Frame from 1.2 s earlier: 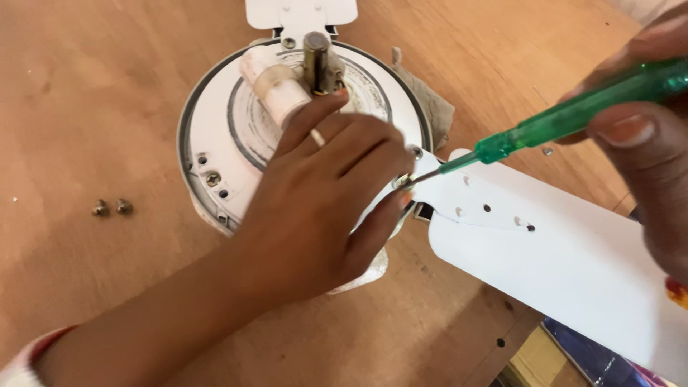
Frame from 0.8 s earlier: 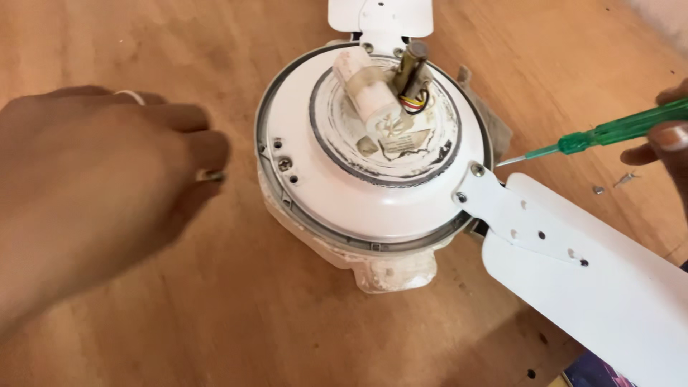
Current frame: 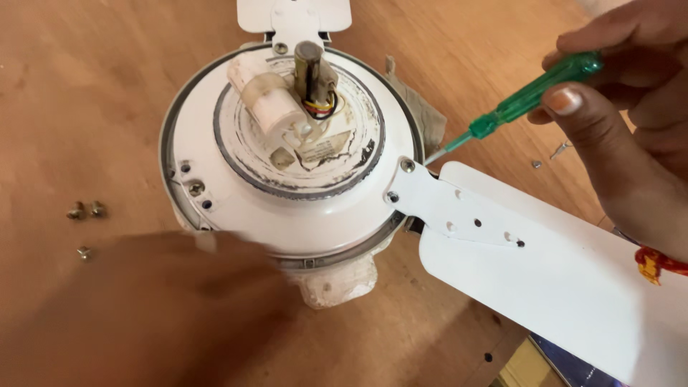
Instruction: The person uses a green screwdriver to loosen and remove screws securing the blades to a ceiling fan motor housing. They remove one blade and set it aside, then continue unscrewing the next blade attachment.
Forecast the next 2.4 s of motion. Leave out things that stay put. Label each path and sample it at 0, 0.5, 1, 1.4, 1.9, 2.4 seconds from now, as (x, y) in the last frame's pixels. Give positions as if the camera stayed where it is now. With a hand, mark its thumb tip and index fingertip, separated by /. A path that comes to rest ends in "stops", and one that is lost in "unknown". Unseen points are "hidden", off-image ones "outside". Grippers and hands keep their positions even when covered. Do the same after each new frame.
green screwdriver: (514, 108) (475, 108) (477, 106) (469, 112) stops
left hand: (256, 320)/(274, 296) (389, 270)/(401, 204) stops
right hand: (547, 93)/(575, 35) (500, 93)/(518, 45) (500, 90)/(518, 45) (495, 97)/(510, 46) (500, 96)/(514, 47) (497, 103)/(514, 52)

